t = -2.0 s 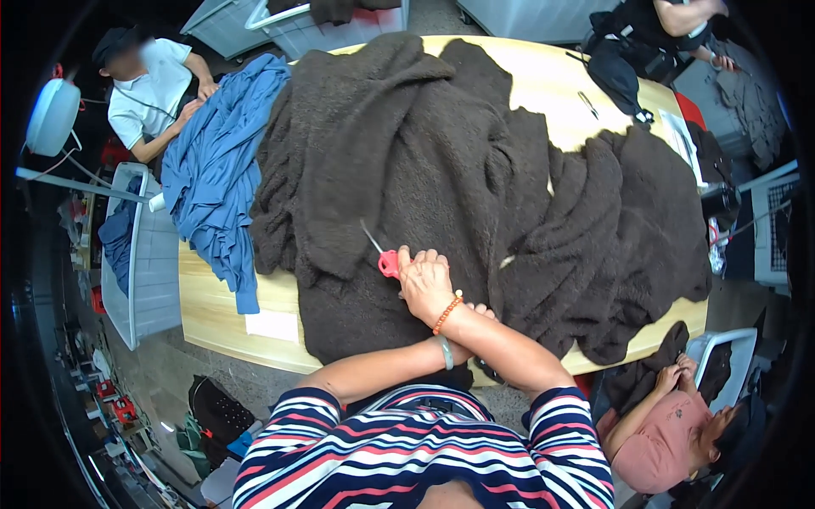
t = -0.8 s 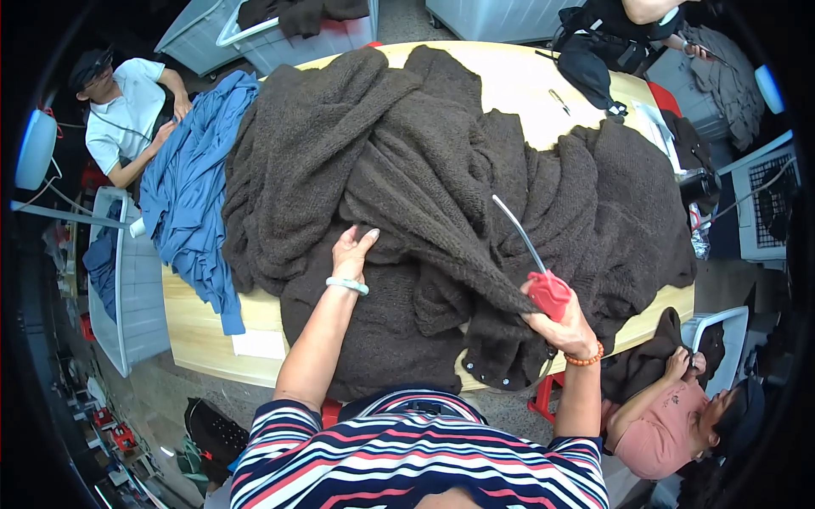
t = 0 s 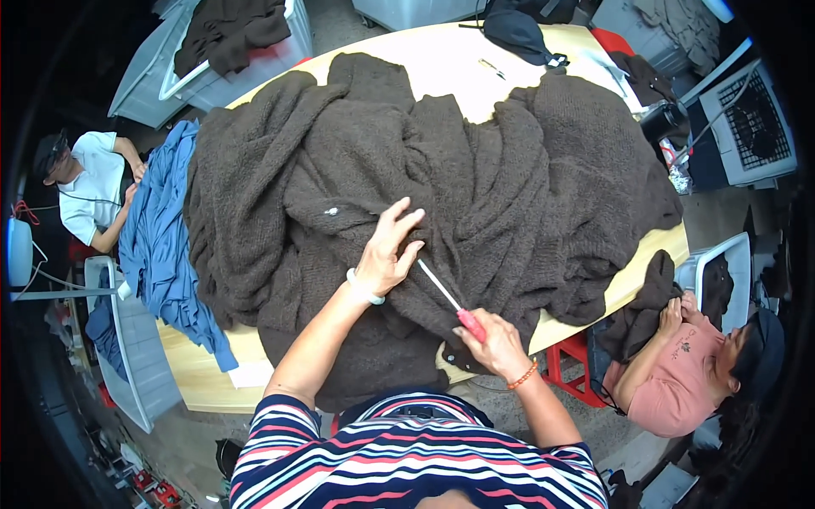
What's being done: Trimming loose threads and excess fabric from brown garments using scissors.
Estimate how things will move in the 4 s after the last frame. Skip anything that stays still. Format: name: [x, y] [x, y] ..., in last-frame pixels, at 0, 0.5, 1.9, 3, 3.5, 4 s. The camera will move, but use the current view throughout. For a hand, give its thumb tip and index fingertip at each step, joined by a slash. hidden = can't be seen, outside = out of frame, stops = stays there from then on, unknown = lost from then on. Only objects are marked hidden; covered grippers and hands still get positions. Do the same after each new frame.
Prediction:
red-handled trimming tool with long metal blade: [458, 309] [490, 290] [460, 288] [417, 274] [415, 271] [381, 280]
brown knit buttoned cardigan: [369, 197] [373, 210] [369, 200] [366, 206] stops
left hand: [416, 244]/[420, 212] [417, 247]/[435, 230] [398, 238]/[398, 229] [357, 231]/[352, 223] [324, 240]/[303, 232] [324, 241]/[321, 235]
right hand: [459, 333]/[468, 319] [490, 314]/[496, 303] [472, 311]/[483, 305] [436, 295]/[447, 283] [428, 293]/[444, 282] [403, 296]/[414, 284]

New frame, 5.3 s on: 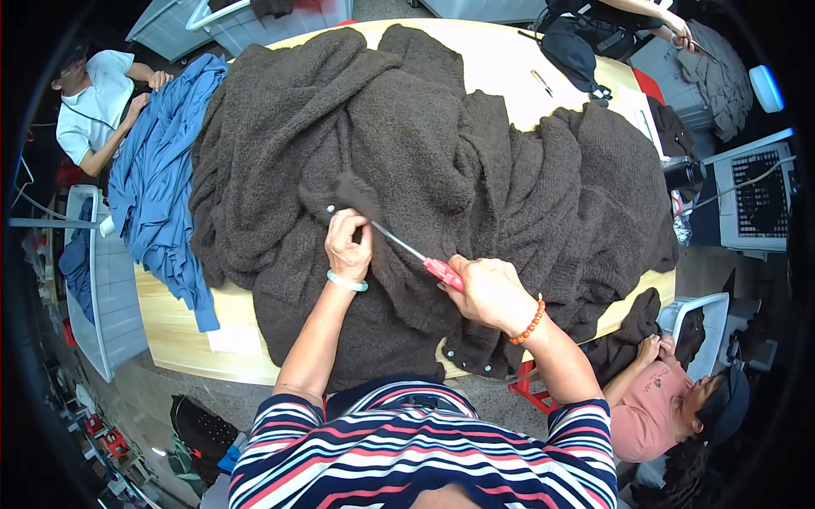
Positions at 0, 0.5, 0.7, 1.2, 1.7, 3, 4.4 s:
red-handled trimming tool with long metal blade: [425, 261] [455, 260] [423, 247] [486, 272] [433, 247] [400, 244] [443, 260]
left hand: [364, 226]/[362, 222] [405, 250]/[409, 226] [410, 250]/[415, 232] [436, 283]/[435, 271] [432, 289]/[429, 270] [402, 256]/[406, 227] [371, 197]/[358, 178]
right hand: [445, 283]/[458, 273] [467, 287]/[481, 279] [442, 269]/[457, 261] [489, 299]/[500, 289] [438, 279]/[449, 263] [416, 263]/[431, 261] [453, 283]/[467, 276]

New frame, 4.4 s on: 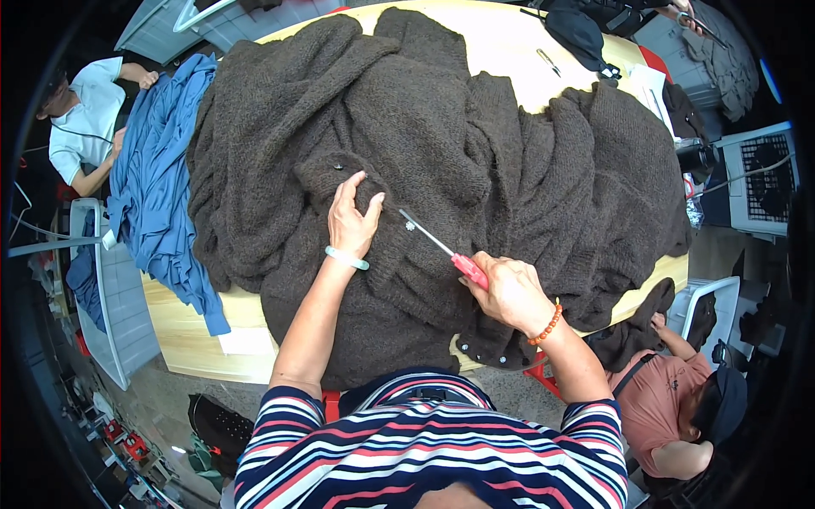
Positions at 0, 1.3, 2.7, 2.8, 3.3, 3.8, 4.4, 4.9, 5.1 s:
red-handled trimming tool with long metal blade: [453, 256] [471, 263] [427, 267] [424, 268] [460, 269] [469, 281] [482, 327] hidden hidden
brown knit buttoned cardigan: [401, 178] [406, 182] [414, 184] [412, 184] [409, 180] [406, 176] [433, 182] [573, 177] [627, 173]
left hand: [375, 191]/[360, 172] [409, 258]/[393, 237] [369, 220]/[368, 206] [360, 222]/[362, 209] [401, 224]/[387, 191] [402, 229]/[395, 206] [491, 333]/[507, 282] [588, 404]/[619, 381] [617, 363]/[636, 345]
right hand: [465, 280]/[479, 272] [477, 286]/[486, 275] [447, 288]/[458, 279] [444, 292]/[455, 283] [469, 293]/[483, 285] [482, 302]/[494, 295] [491, 339]/[501, 329] [601, 333]/[603, 322] [623, 317]/[624, 307]

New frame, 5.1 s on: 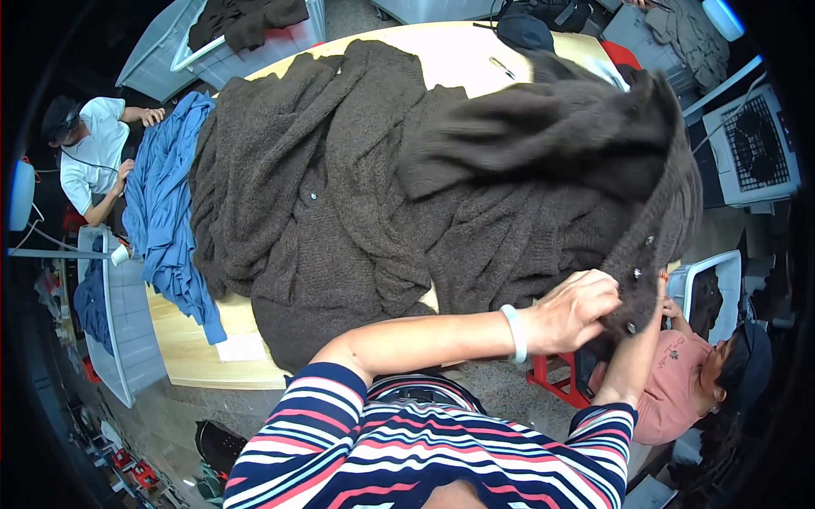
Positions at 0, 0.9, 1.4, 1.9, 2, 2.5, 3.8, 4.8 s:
red-handled trimming tool with long metal blade: hidden [603, 347] [473, 298] [428, 300] [430, 299] [454, 307] [462, 307] [469, 317]
brown knit buttoned cardigan: [586, 153] [555, 158] stops
brown knit buttoned cardigan: [363, 204] [386, 202] [369, 219] [364, 224] [364, 226] [363, 236] [378, 236] [374, 236]
left hand: [592, 330]/[608, 307] [304, 303]/[300, 283] [357, 246]/[349, 225] [378, 284]/[379, 271] [379, 288]/[380, 273] [394, 307]/[398, 294] [410, 298]/[400, 284] [410, 286]/[400, 277]
right hand: [615, 304]/[615, 295] [582, 342]/[590, 333] [480, 321]/[482, 297] [449, 317]/[454, 307] [448, 318]/[454, 308] [469, 326]/[474, 316] [480, 325]/[483, 313] [489, 332]/[494, 324]

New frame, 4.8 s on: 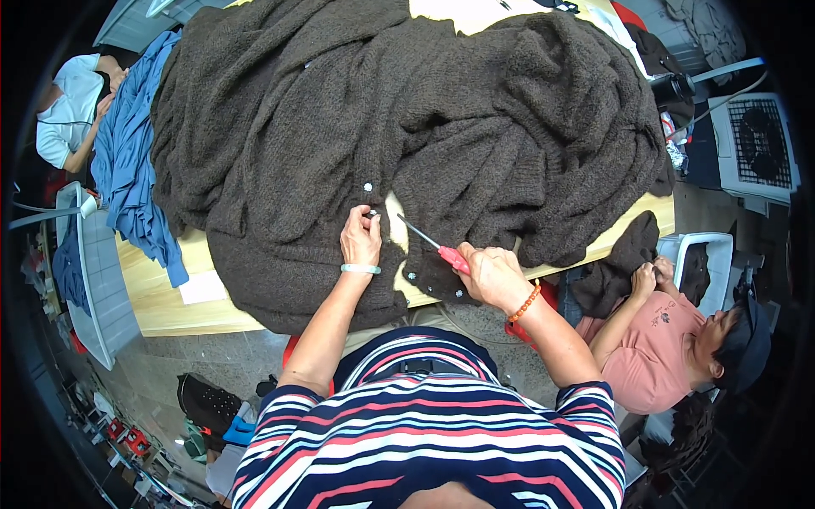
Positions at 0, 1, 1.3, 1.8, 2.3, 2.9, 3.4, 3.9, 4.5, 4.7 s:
red-handled trimming tool with long metal blade: [439, 249] [439, 259] [430, 271] [438, 261] [448, 265] [444, 266] [442, 238] [437, 231] [423, 229] [443, 217]
left hand: [376, 215]/[365, 205] [379, 240]/[379, 231] [380, 236]/[378, 232] [388, 218]/[385, 205] [383, 254]/[376, 226] [385, 217]/[371, 198] [383, 188]/[372, 178] [377, 177]/[373, 172] [370, 182]/[375, 176] [376, 187]/[378, 176]
right hand: [462, 268]/[468, 259] [460, 280]/[466, 268] [450, 293]/[457, 284] [458, 283]/[465, 272] [468, 288]/[473, 274] [466, 288]/[471, 276] [462, 257]/[469, 251] [458, 249]/[465, 244] [443, 245]/[453, 240] [456, 241]/[465, 234]

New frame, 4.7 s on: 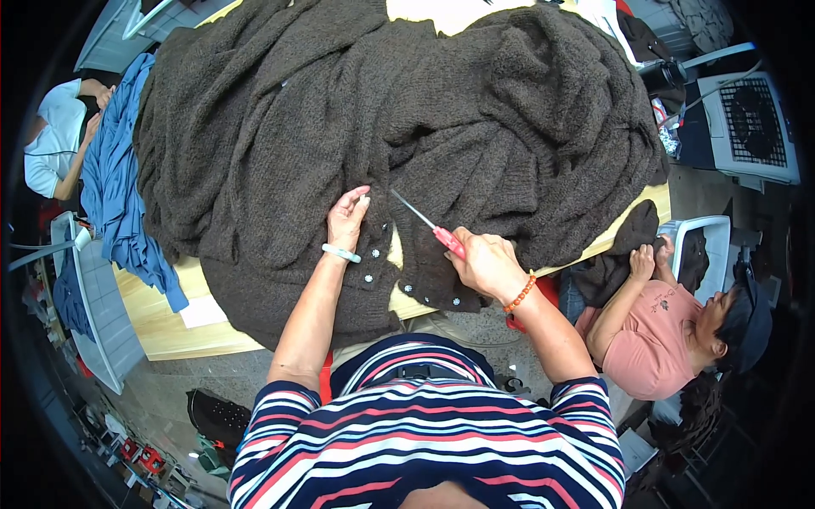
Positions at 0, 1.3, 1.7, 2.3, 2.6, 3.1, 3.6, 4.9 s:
red-handled trimming tool with long metal blade: [436, 229] [432, 290] [425, 300] [434, 282] [430, 297] [439, 272] [427, 294] [438, 219]
brown knit buttoned cardigan: [321, 159] [322, 161] [323, 163] [321, 164] [322, 166] [322, 163] [335, 167] [374, 142]
left hand: [365, 199]/[366, 187] [369, 230]/[370, 224] [365, 229]/[365, 220] [377, 241]/[372, 225] [370, 267]/[367, 256] [381, 229]/[361, 206] [437, 242]/[435, 232] [339, 200]/[327, 189]
right hand: [449, 253]/[458, 245] [455, 303]/[462, 294] [452, 312]/[457, 301] [461, 303]/[466, 292] [459, 307]/[463, 298] [460, 293]/[466, 282] [447, 296]/[444, 283] [452, 245]/[450, 222]

